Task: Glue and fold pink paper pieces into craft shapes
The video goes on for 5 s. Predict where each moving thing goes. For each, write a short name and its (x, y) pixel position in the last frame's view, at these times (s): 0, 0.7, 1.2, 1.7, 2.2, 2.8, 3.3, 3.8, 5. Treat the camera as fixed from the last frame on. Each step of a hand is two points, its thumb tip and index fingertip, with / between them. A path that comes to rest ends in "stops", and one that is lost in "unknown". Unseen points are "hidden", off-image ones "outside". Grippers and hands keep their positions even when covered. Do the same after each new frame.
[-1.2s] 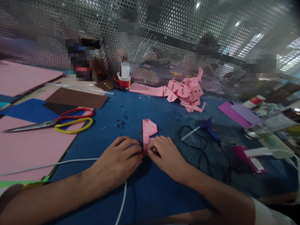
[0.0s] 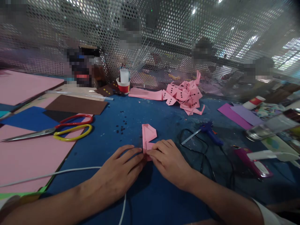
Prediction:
right hand: (152, 156)/(146, 154) (152, 156)/(146, 153) (153, 157)/(145, 153) (151, 157)/(147, 154) (152, 156)/(147, 151) (155, 158)/(148, 148) (157, 159)/(146, 151) (153, 154)/(146, 146) (152, 159)/(144, 154)

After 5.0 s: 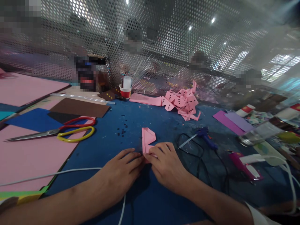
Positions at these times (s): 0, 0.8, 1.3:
left hand: (139, 173)/(145, 166) (136, 140)/(140, 136) (142, 136)/(141, 138)

